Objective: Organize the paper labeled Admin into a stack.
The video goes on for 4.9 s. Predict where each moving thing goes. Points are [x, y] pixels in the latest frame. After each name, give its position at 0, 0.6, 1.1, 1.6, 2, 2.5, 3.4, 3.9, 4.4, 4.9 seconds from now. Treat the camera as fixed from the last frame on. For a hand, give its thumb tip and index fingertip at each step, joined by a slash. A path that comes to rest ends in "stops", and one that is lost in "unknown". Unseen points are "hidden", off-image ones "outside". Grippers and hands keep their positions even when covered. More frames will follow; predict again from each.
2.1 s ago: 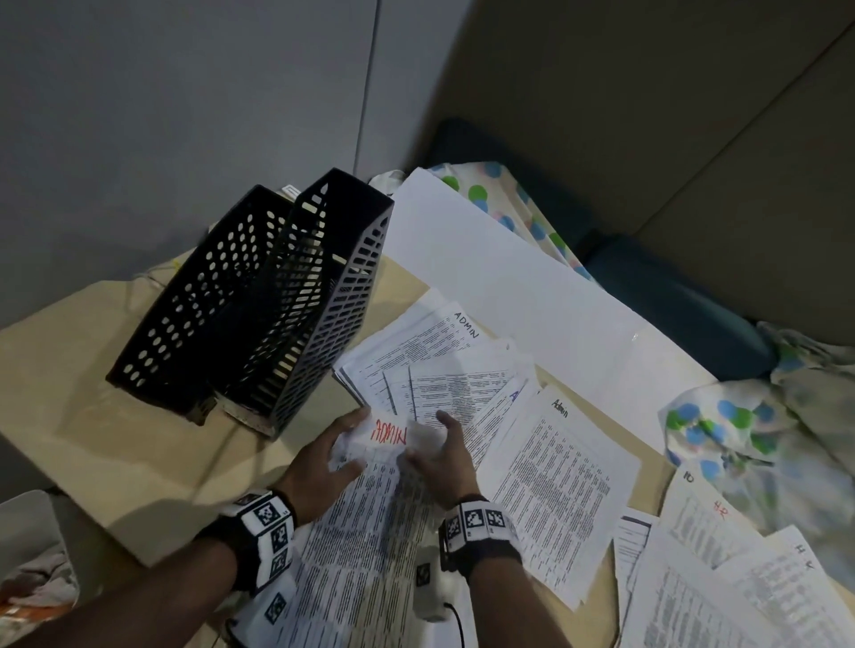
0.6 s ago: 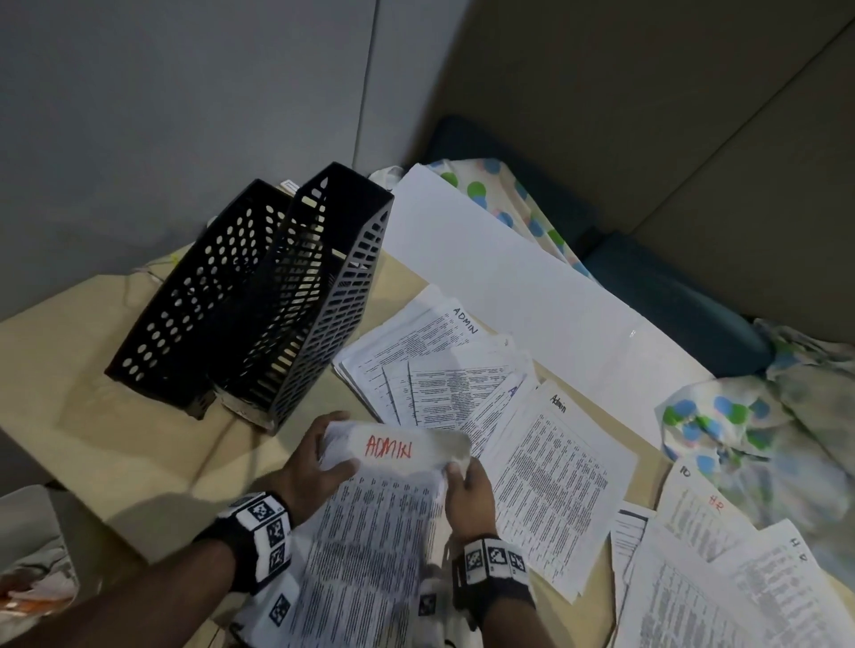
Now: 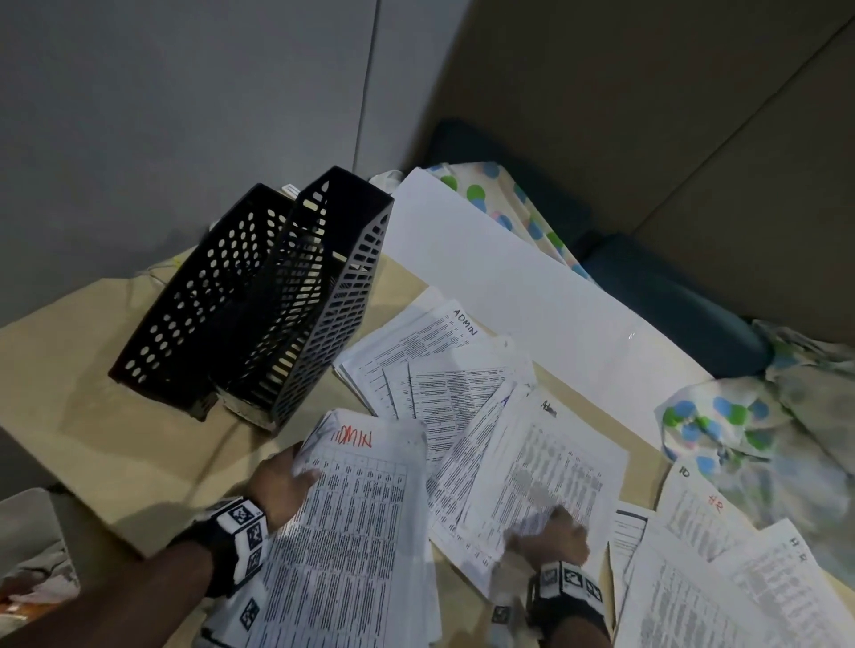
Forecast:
stack of printed papers labeled ADMIN: [345, 537] [340, 533] [338, 535] [315, 549] [352, 542] [353, 550] [348, 530] [344, 512] [350, 493] [344, 501]
printed sheets with black Admin label: [545, 481] [509, 498] [598, 451] [388, 510] [377, 531] [366, 546] [355, 524] [345, 503] [350, 480] [342, 493]
printed sheets with blue Admin label: [461, 474] [461, 474] [461, 474] [461, 474] [461, 474] [461, 474] [514, 460] [453, 393] [473, 391] [492, 381]
left hand: [322, 468]/[313, 441] [315, 467]/[311, 447] [322, 458]/[311, 446] [350, 457]/[330, 437] [350, 476]/[355, 446] [356, 466]/[365, 435] [312, 457]/[332, 424] [317, 452]/[315, 420] [320, 446]/[332, 422] [315, 455]/[317, 425]
right hand: [505, 534]/[552, 516] [522, 551]/[551, 547] [593, 492]/[589, 513] [437, 518]/[446, 505] [452, 455]/[459, 419] [429, 458]/[436, 442] [529, 489]/[541, 515] [493, 415]/[500, 422] [479, 429]/[491, 417] [532, 401]/[554, 416]

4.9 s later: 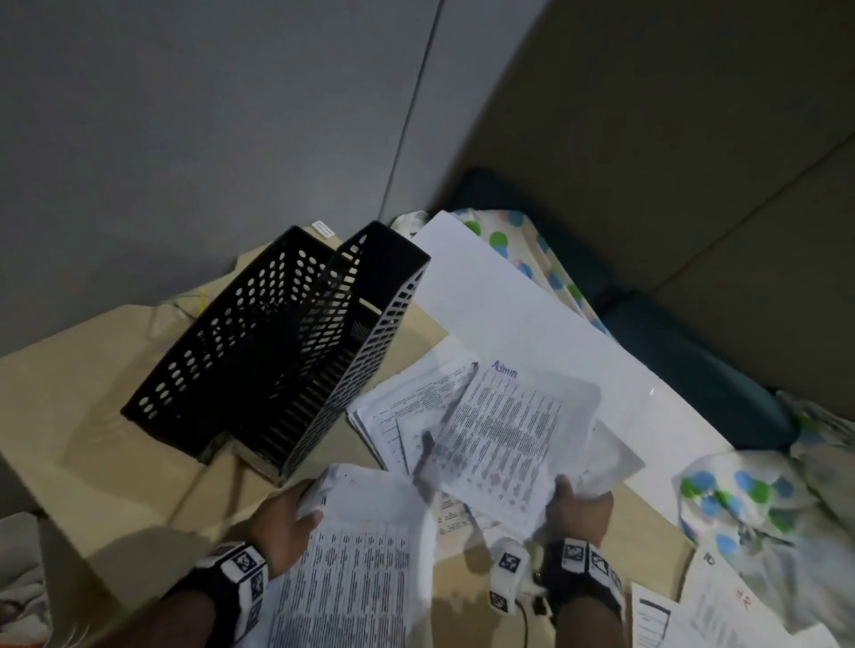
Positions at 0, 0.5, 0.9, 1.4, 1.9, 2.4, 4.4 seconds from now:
stack of printed papers labeled ADMIN: [347, 568] [320, 613] [310, 602] [316, 609] [353, 593] [363, 593] [350, 567]
printed sheets with blue Admin label: [510, 444] [417, 562] [376, 600] [407, 589] [377, 581] [386, 585] [354, 544]
printed sheets with red Admin label: [412, 412] [412, 412] [412, 412] [412, 412] [412, 412] [412, 412] [459, 418]
left hand: [321, 513]/[326, 479] [355, 499]/[351, 493] [357, 506]/[338, 479] [340, 527]/[359, 465] [344, 498]/[361, 454] [355, 488]/[371, 468] [321, 518]/[310, 489]
right hand: [553, 471]/[574, 488] [494, 558]/[496, 532] [406, 587]/[447, 519] [485, 570]/[489, 561] [461, 550]/[465, 539] [466, 554]/[475, 530] [455, 468]/[475, 488]

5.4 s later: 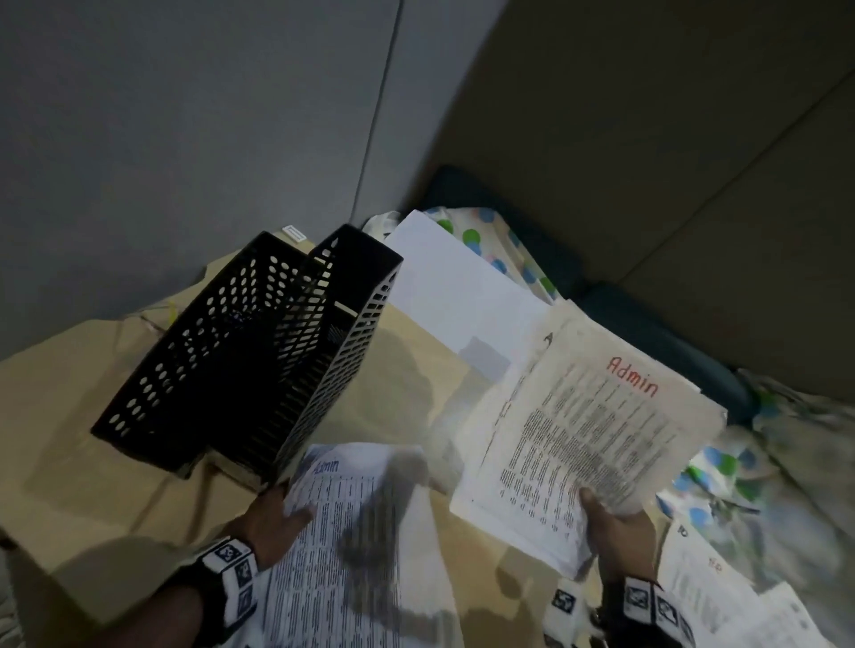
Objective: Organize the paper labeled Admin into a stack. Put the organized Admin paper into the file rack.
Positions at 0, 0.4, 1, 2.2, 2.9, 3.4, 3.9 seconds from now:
stack of printed papers labeled ADMIN: [350, 554] [311, 581] [373, 585] [368, 606] [374, 619] [378, 635] [393, 582]
printed sheets with red Admin label: [588, 434] [405, 534] [384, 582] [375, 603] [379, 617] [381, 636] [396, 582]
left hand: [318, 506]/[305, 484] [330, 474]/[307, 457] [349, 523]/[355, 476] [364, 506]/[383, 493] [353, 522]/[349, 507] [356, 523]/[346, 521] [382, 504]/[379, 492]
right hand: [584, 488]/[589, 512] [433, 557]/[455, 530] [427, 539]/[452, 489] [421, 509]/[427, 497] [461, 514]/[455, 525] [447, 526]/[438, 534] [457, 510]/[464, 511]

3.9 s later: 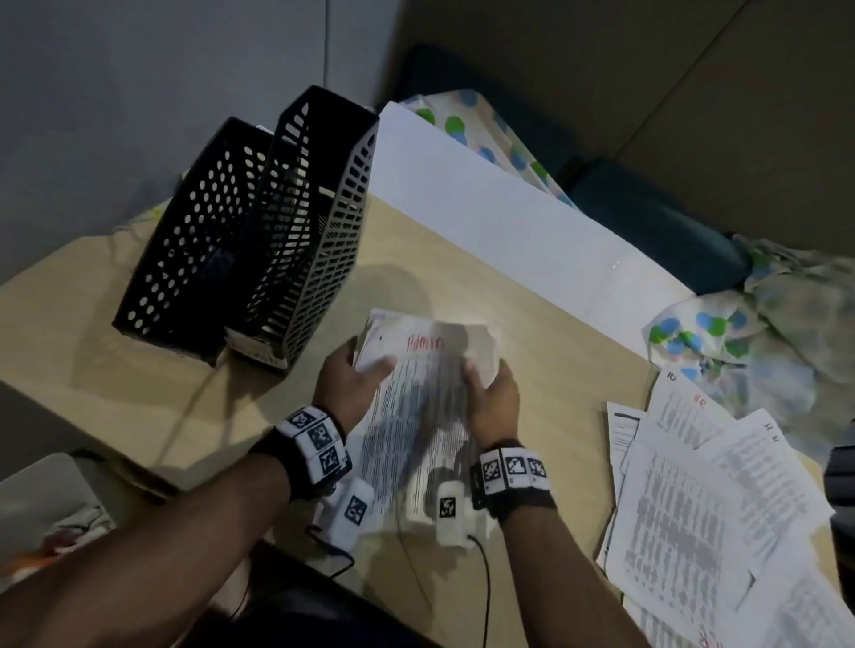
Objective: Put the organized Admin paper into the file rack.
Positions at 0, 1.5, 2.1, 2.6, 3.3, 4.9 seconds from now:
stack of printed papers labeled ADMIN: [412, 421] [444, 362] [445, 364] [422, 373] [212, 118] [311, 223]
printed sheets with red Admin label: [414, 421] [451, 366] [447, 366] [426, 375] [197, 90] hidden
left hand: [393, 359]/[389, 349] [414, 315]/[418, 310] [407, 338]/[392, 298] [377, 364]/[381, 347] [63, 108]/[67, 121] [333, 279]/[272, 223]
right hand: [462, 358]/[469, 364] [509, 341]/[519, 319] [478, 347]/[492, 341] [467, 325]/[475, 318] [403, 312]/[396, 314] [327, 214]/[331, 177]

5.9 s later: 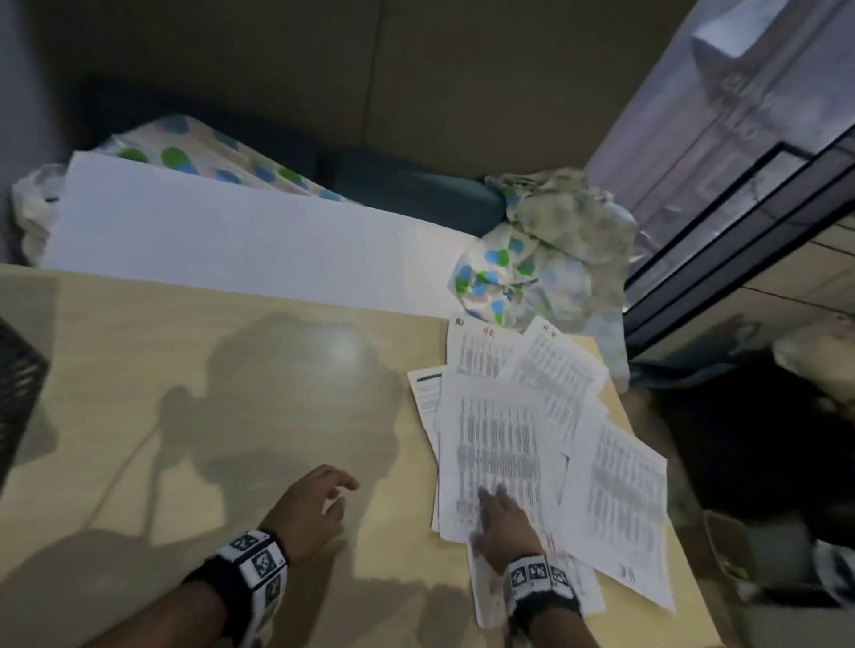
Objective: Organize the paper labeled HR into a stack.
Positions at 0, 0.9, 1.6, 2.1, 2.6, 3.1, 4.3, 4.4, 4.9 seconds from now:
printed sheet with red H.R label: [492, 457] [453, 456] [499, 424] [428, 486] [316, 525] [321, 534] [239, 518] [241, 521] [247, 517]
printed sheets with red HR label: [501, 588] [501, 588] [501, 588] [501, 588] [469, 538] [440, 533] [385, 455] [383, 452] [336, 500]
left hand: [341, 497]/[359, 492] [344, 465]/[335, 460] [393, 415]/[403, 398] [351, 422]/[344, 418] [230, 489]/[235, 477] [249, 485]/[242, 499] [227, 448]/[234, 460] [237, 453]/[241, 455] [259, 458]/[281, 469]
right hand: [475, 532]/[482, 487] [523, 529]/[534, 501] [463, 386]/[460, 385] [434, 392]/[431, 396] [458, 569]/[409, 528] [401, 520]/[372, 508] [425, 442]/[430, 452] [423, 439]/[427, 447] [376, 460]/[375, 462]

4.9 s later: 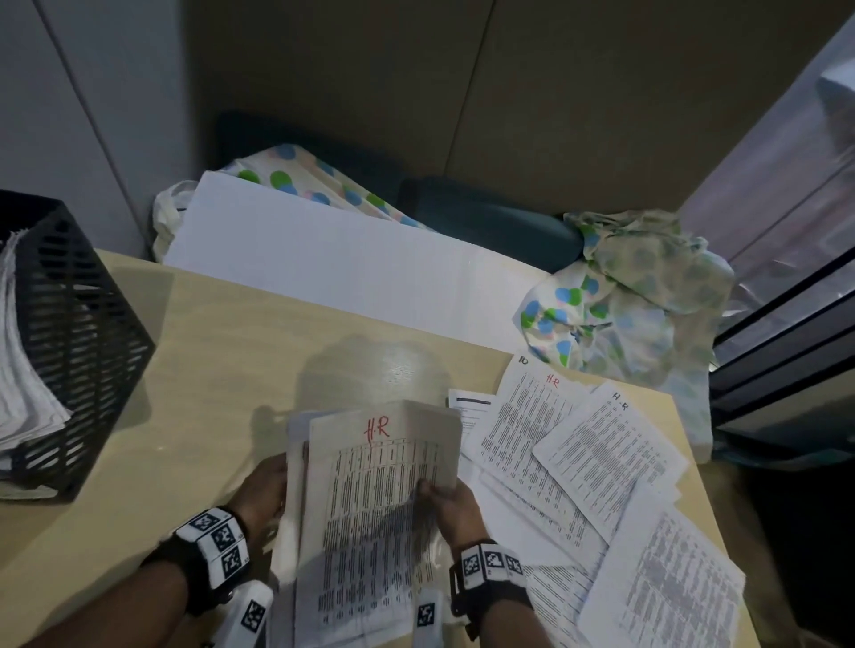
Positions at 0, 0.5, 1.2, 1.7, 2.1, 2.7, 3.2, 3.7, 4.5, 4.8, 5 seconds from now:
printed sheet with red H.R label: [291, 521] [338, 528] [317, 527] [294, 529] [268, 551] [242, 535] [243, 532] [258, 540] [253, 547] [259, 556] [264, 559]
printed sheets with red HR label: [374, 521] [358, 518] [320, 513] [296, 515] hidden hidden hidden hidden hidden hidden hidden
printed sheets labeled 10 HR: [521, 428] [521, 428] [520, 422] [386, 423] [295, 478] [307, 506] [310, 514] [348, 511] [318, 521] [314, 524] [323, 526]
left hand: [309, 463]/[327, 478] [336, 440]/[327, 437] [273, 482]/[275, 460] [267, 475]/[271, 468] [258, 486]/[253, 476] [260, 480]/[260, 482] [272, 479]/[265, 479] [261, 483]/[258, 471] [266, 478]/[285, 470] [280, 459]/[282, 448] [299, 472]/[298, 463]
right hand: [418, 487]/[417, 489] [390, 483]/[400, 479] [495, 492]/[501, 450] [379, 489]/[363, 477] [329, 528]/[339, 499] [394, 490]/[401, 451] [391, 494]/[400, 469] [419, 472]/[417, 470] [389, 477]/[387, 471] [387, 457]/[390, 460] [396, 433]/[411, 426]

